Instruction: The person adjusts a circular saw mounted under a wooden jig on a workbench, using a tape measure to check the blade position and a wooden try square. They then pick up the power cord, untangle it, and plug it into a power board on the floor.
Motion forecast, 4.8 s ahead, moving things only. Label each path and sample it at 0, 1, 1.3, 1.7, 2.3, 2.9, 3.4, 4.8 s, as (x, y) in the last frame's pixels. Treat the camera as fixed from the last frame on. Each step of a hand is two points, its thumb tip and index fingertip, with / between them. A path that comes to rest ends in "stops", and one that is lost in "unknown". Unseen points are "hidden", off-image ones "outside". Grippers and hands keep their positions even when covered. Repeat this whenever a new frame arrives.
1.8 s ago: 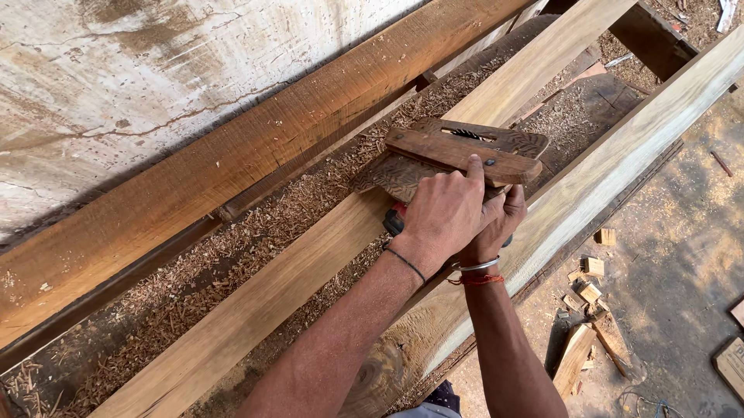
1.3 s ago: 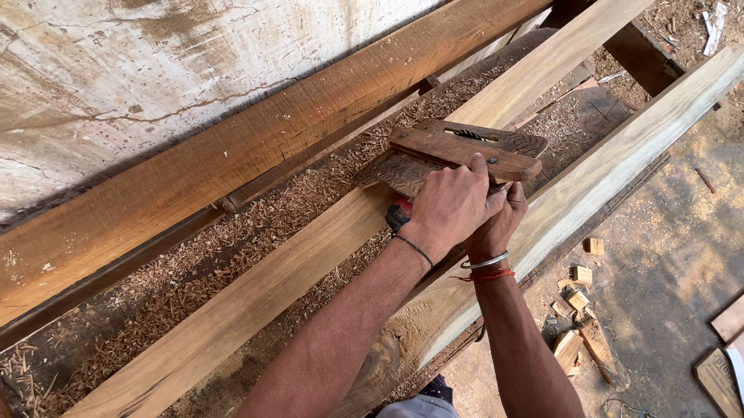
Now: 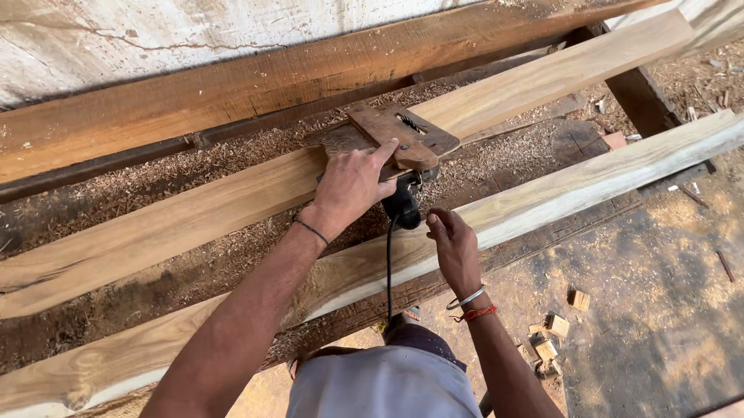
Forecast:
circular saw with wooden jig: (389, 151) (380, 160) (385, 164) (389, 164) (388, 163) (387, 162) (380, 161) (368, 161)
left hand: (394, 186)/(392, 140) (398, 192)/(385, 145) (414, 194)/(396, 147) (414, 182)/(401, 146) (403, 181)/(398, 145) (404, 177)/(397, 145) (407, 184)/(395, 149) (386, 192)/(369, 157)
right hand: (431, 216)/(430, 211) (418, 197)/(410, 199) (433, 201)/(431, 203) (444, 202)/(442, 204) (446, 197)/(444, 201) (442, 201)/(442, 198) (428, 205)/(464, 163) (435, 198)/(455, 170)

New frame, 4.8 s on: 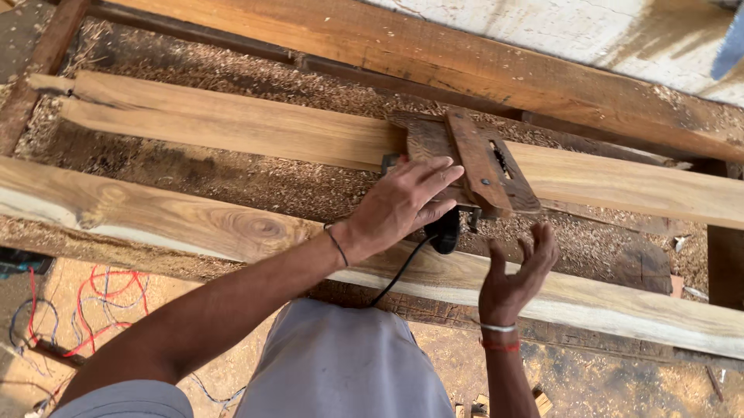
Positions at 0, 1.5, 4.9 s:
circular saw with wooden jig: (453, 172) (443, 137) outside
yellow and black power cord: (395, 279) (275, 383) (371, 368)
knotty wooden plank with pale edge: (395, 265) (395, 265) (571, 301)
left hand: (451, 210)/(456, 169) (315, 354)/(313, 350) (447, 283)/(481, 250)
right hand: (486, 240)/(522, 226) (422, 174)/(428, 150) unknown

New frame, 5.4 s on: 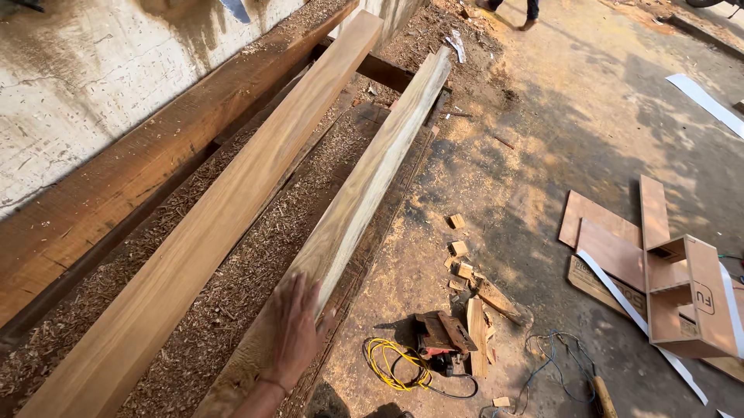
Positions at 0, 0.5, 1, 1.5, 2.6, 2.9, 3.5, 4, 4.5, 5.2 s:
yellow and black power cord: (395, 363) (395, 363) (395, 363) (395, 363) (395, 363) (395, 363) (397, 375) outside outside outside
knotty wooden plank with pale edge: (337, 238) (271, 337) (259, 370) (276, 327) (296, 309) stops
left hand: (331, 310)/(313, 279) outside outside outside outside outside (417, 391)/(423, 376) outside outside outside

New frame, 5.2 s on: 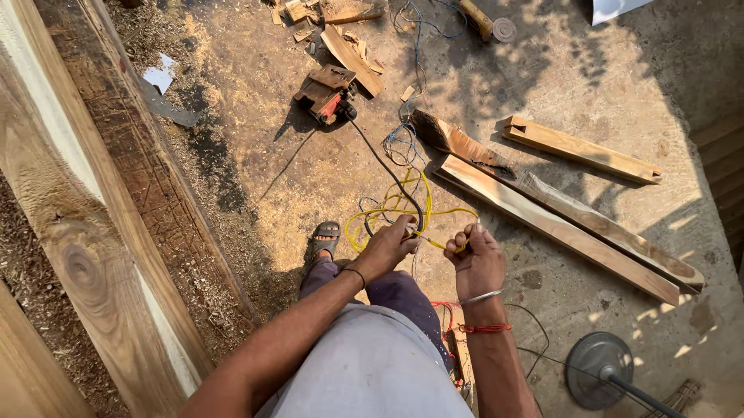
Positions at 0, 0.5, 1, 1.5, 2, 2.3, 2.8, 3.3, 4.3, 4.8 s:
yellow and black power cord: (401, 215) (429, 219) (417, 236) (392, 243) (415, 214) (409, 225) (433, 231) (424, 237) (423, 203) (450, 247)
left hand: (417, 241)/(413, 223) (412, 250)/(398, 234) (390, 216)/(385, 226) (353, 192)/(362, 196) (422, 211)/(439, 207) (431, 221)/(449, 219) (418, 220)/(436, 231) (437, 250)/(453, 245) (320, 192)/(321, 185) (309, 132)/(314, 131)
right hand: (479, 226)/(469, 234) (514, 235)/(514, 236) (534, 224)/(519, 214) (599, 227)/(603, 226) (436, 244)/(437, 234) (430, 252)/(427, 246) (445, 252)/(428, 247) (469, 238)/(465, 230) unknown

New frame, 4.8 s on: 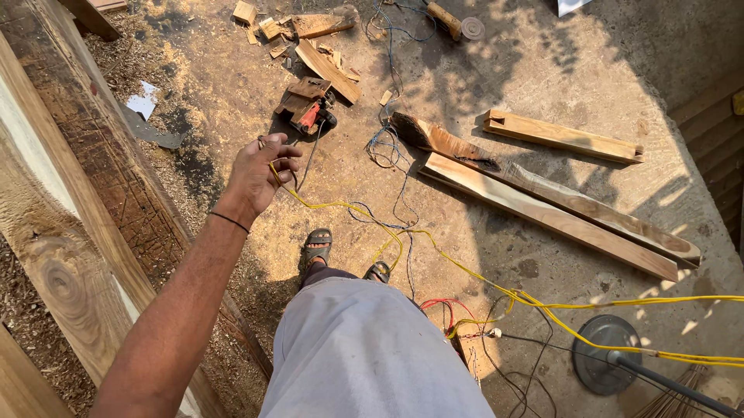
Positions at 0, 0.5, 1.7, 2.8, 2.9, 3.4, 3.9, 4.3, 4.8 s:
yellow and black power cord: (424, 236) (498, 202) (467, 311) (497, 353) (493, 342) (504, 349) (520, 378) (523, 372) (512, 367)
left hand: (276, 137)/(282, 137) (344, 146)/(314, 121) (429, 263)/(437, 247) (487, 339)/(479, 338) (494, 331)/(491, 328) (493, 320)/(481, 317) (514, 373)/(504, 375) (520, 371)/(509, 375) (511, 361)/(501, 369)

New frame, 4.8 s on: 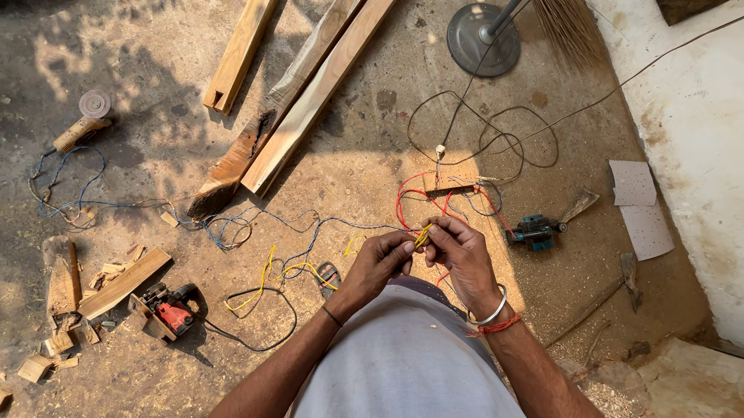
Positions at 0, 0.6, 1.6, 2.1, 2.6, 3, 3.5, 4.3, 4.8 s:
yellow and black power cord: (421, 238) (424, 256) (482, 262) (501, 262) (500, 273) (488, 269) (479, 263) (494, 264) (519, 261)
left hand: (412, 243)/(421, 249) (418, 264)/(416, 272) (478, 275)/(469, 282) (494, 273)/(483, 281) (492, 282)/(479, 292) (482, 278)/(469, 289) (474, 276)/(463, 285) (489, 278)/(478, 286) (513, 273)/(506, 283)
right hand: (436, 230)/(425, 227) (451, 248)/(436, 251) (500, 249)/(487, 247) (536, 243)/(511, 244) (520, 249)/(505, 255) (591, 239)/(506, 218) (510, 283)/(510, 226) (552, 263)/(521, 240) (540, 264)/(519, 254)

